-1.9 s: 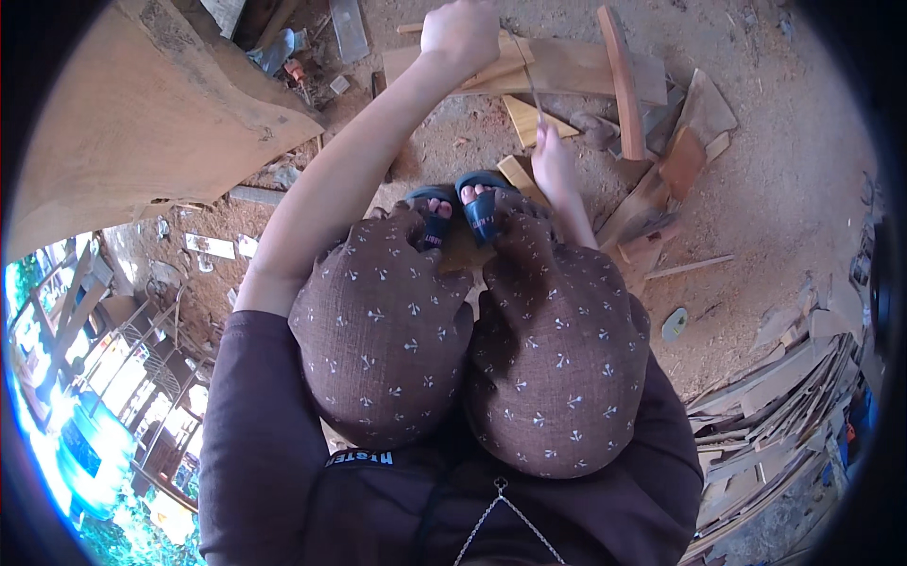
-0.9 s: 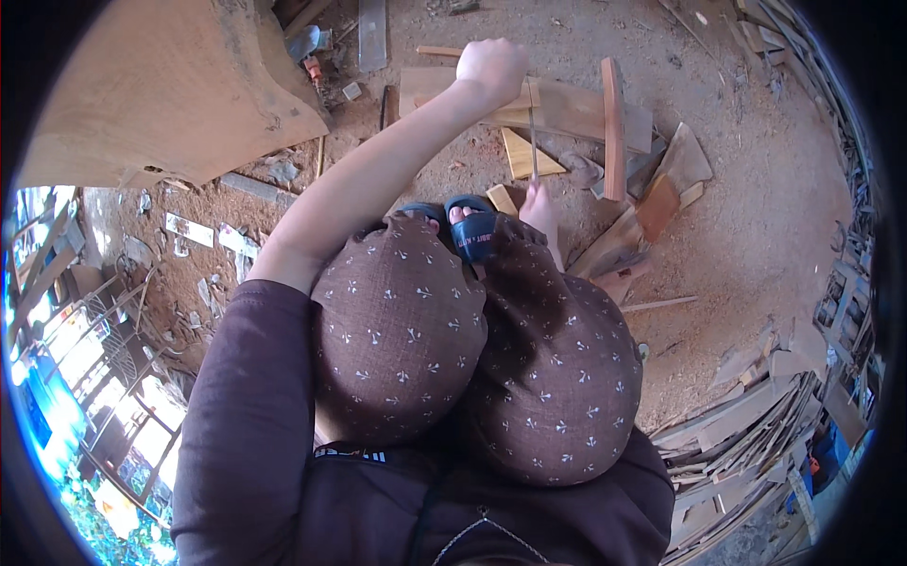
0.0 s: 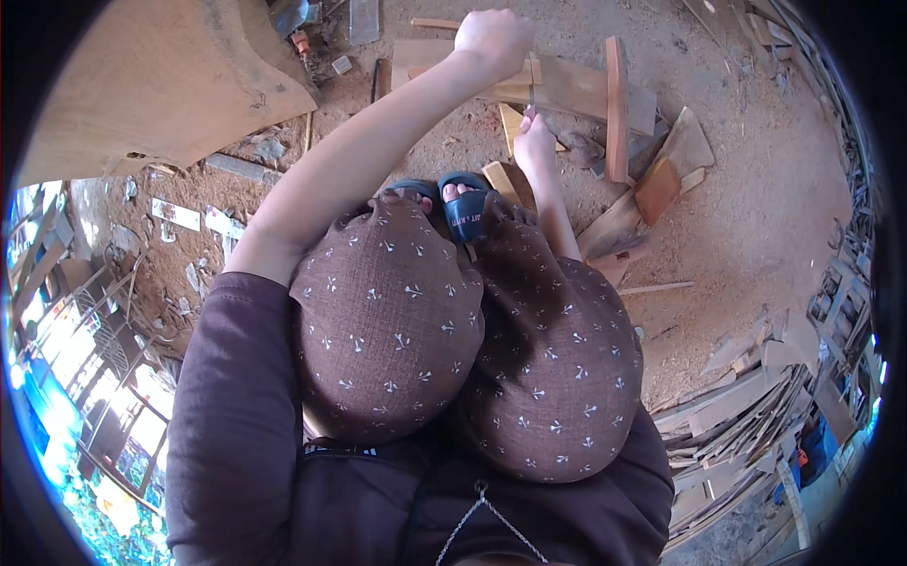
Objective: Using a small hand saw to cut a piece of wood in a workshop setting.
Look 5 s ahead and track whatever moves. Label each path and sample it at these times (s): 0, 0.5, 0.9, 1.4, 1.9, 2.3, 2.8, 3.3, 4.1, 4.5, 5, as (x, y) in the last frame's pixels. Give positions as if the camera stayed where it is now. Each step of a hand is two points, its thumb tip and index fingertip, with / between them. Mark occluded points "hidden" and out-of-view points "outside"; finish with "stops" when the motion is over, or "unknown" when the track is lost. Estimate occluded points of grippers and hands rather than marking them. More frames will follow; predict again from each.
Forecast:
small hand saw with reddish-brown handle: (531, 91) (529, 98) (524, 137) (528, 143) (523, 126) (527, 98) (528, 89) (526, 92) (520, 143) (523, 99) (534, 94)
left hand: (508, 50)/(507, 45) (504, 48)/(502, 50) (483, 33)/(481, 30) (497, 46)/(492, 41) (505, 49)/(499, 46) (504, 46)/(499, 43) (506, 48)/(499, 47) (505, 44)/(496, 42) (506, 43)/(498, 41) (503, 49)/(493, 46) (515, 50)/(507, 44)
right hand: (526, 117)/(529, 119) (529, 123)/(529, 121) (520, 163)/(519, 164) (524, 165)/(526, 166) (518, 149)/(519, 154) (518, 128)/(521, 130) (519, 111)/(525, 113) (518, 120)/(520, 123) (515, 169)/(517, 172) (519, 130)/(520, 138) (527, 119)/(527, 125)

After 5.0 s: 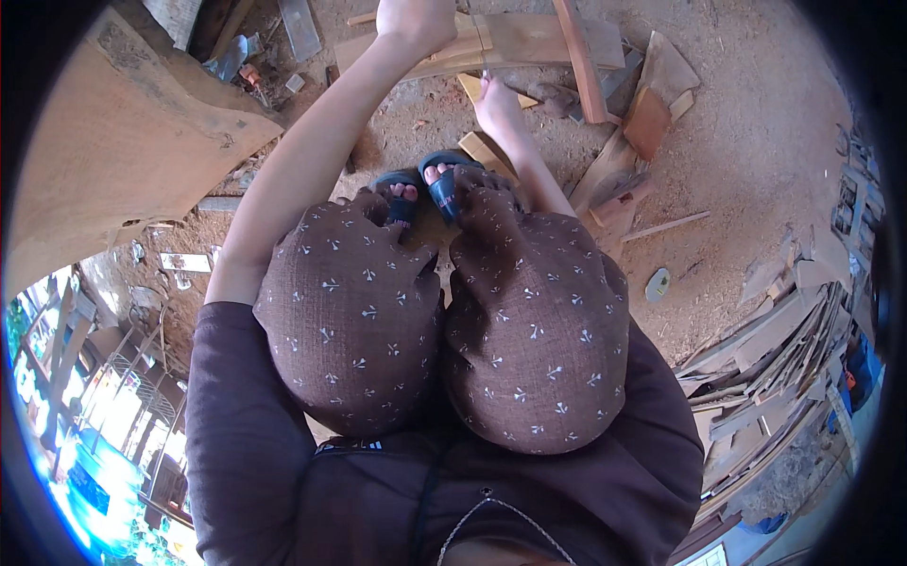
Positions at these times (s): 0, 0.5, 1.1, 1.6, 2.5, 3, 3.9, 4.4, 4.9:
small hand saw with reddish-brown handle: (483, 57) (479, 54) (483, 58) (478, 55) (470, 46) (470, 97) (482, 124) (477, 122) (473, 102)
small reddish-brown wooden block: hidden hidden hidden hidden (400, 41) (403, 53) stops
left hand: (441, 20)/(432, 17) (432, 19)/(425, 19) (436, 19)/(429, 17) (426, 23)/(416, 21) (409, 21)/(389, 14) (421, 33)/(402, 19) (419, 33)/(401, 27) (413, 24)/(394, 16) (422, 35)/(403, 20)
right hand: (483, 83)/(487, 89) (479, 81)/(483, 88) (483, 81)/(487, 90) (477, 81)/(482, 89) (466, 79)/(471, 79) (472, 122)/(478, 127) (485, 161)/(489, 155) (482, 154)/(484, 150) (478, 135)/(479, 127)

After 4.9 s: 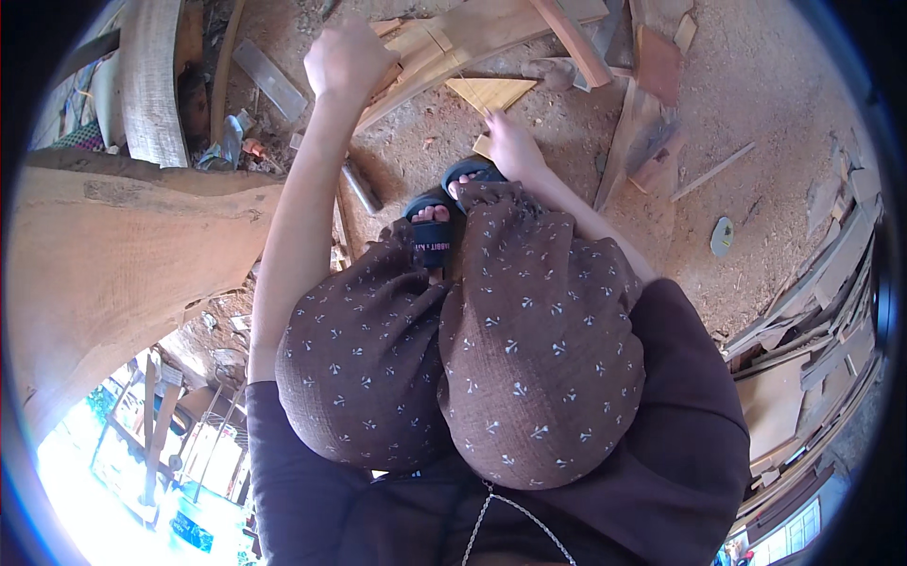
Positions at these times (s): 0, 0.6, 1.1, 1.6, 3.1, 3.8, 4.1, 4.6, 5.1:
small hand saw with reddish-brown handle: (476, 99) (473, 86) (457, 61) (459, 55) (481, 84) (465, 54) (518, 113) (496, 110) (481, 88)
left hand: (390, 56)/(365, 48) (378, 48)/(367, 49) (377, 42)/(377, 46) (380, 34)/(382, 38) (380, 30)/(381, 31) (382, 22)/(383, 25) (387, 24)/(389, 25) (377, 35)/(380, 37) (374, 33)/(377, 35)
right hand: (493, 132)/(492, 122) (486, 114)/(490, 111) (469, 94)/(475, 92) (467, 87)/(473, 85) (491, 111)/(497, 111) (475, 78)/(483, 82) (526, 144)/(531, 152) (506, 143)/(510, 142) (489, 117)/(493, 114)

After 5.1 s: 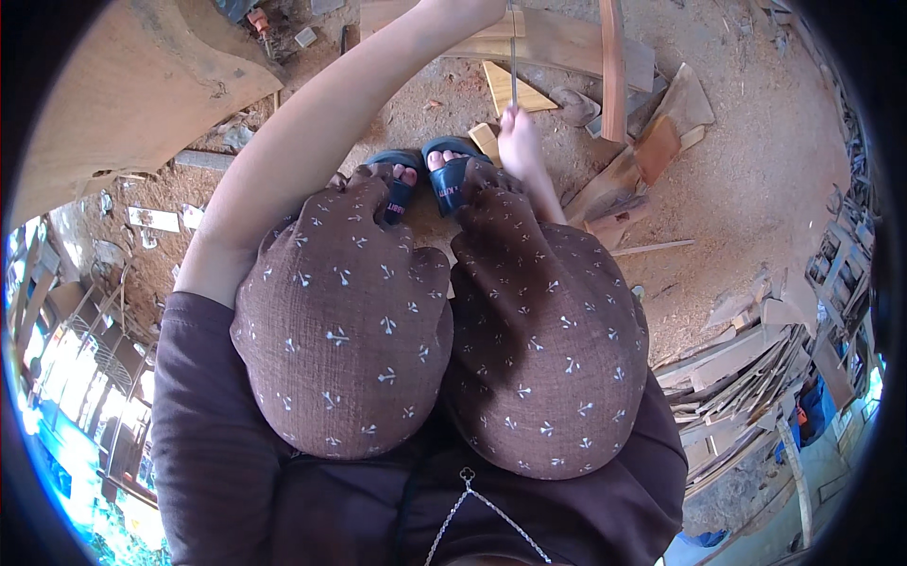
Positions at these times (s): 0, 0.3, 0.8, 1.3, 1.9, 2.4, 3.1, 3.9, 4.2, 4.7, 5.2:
small hand saw with reddish-brown handle: (513, 85) (520, 70) (518, 87) (515, 110) (507, 91) (506, 91) (514, 39) (509, 105) (514, 63) (511, 90) (505, 113)
right hand: (505, 113)/(506, 113) (513, 91)/(512, 98) (512, 114)/(514, 115) (509, 143)/(508, 145) (499, 123)/(498, 122) (503, 122)/(503, 126) (505, 65)/(503, 73) (510, 138)/(508, 143) (511, 88)/(510, 98) (505, 116)/(505, 121) (502, 150)/(500, 156)

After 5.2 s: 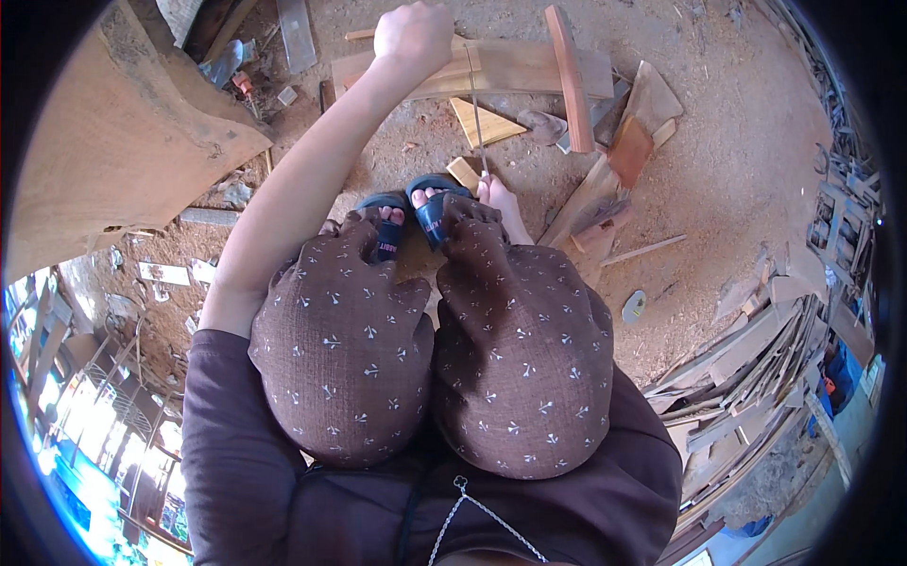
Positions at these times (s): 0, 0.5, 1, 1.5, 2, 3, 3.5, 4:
small hand saw with reddish-brown handle: (480, 147) (486, 134) (480, 87) (489, 46) (658, 34) (872, 346) (859, 380) hidden
small reddish-brown wooden block: hidden hidden hidden (423, 97) (447, 38) (358, 79) (367, 65) (359, 65)
left hand: (431, 45)/(425, 40) (434, 40)/(434, 40) (441, 49)/(434, 47) (460, 106)/(463, 100) (424, 60)/(405, 40) (370, 77)/(351, 59) (364, 79)/(350, 59) (355, 81)/(330, 60)
right hand: (482, 182)/(482, 188) (486, 168)/(486, 167) (484, 116)/(484, 119) (506, 88)/(509, 92) (627, 124)/(610, 118) (767, 390)/(780, 339) (710, 434)/(714, 388) (677, 481)/(676, 452)

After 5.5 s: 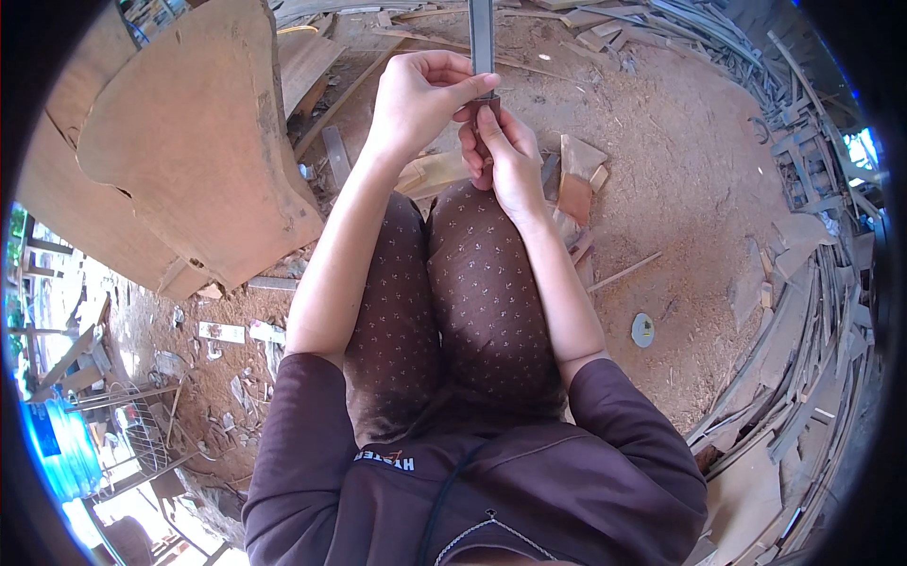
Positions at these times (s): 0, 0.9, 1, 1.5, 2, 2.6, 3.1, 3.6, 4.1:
small hand saw with reddish-brown handle: (482, 50) (472, 48) (466, 49) (491, 49) (473, 59) (481, 72) (488, 94) (435, 189) (435, 190)
small reddish-brown wooden block: hidden hidden hidden hidden hidden hidden (381, 164) (379, 186) (384, 184)
left hand: (492, 84)/(478, 82) (481, 88)/(471, 84) (479, 85)/(468, 82) (487, 74)/(476, 72) (480, 74)/(476, 82) (481, 87)/(475, 86) (424, 114)/(410, 96) (392, 182)/(384, 175) (396, 172)/(385, 168)
right hand: (487, 107)/(459, 118) (480, 112)/(473, 112) (479, 114)/(490, 104) (493, 112)/(489, 107) (497, 107)/(467, 115) (480, 115)/(465, 128) (497, 128)/(491, 129) (455, 211)/(462, 214) (454, 217)/(459, 217)

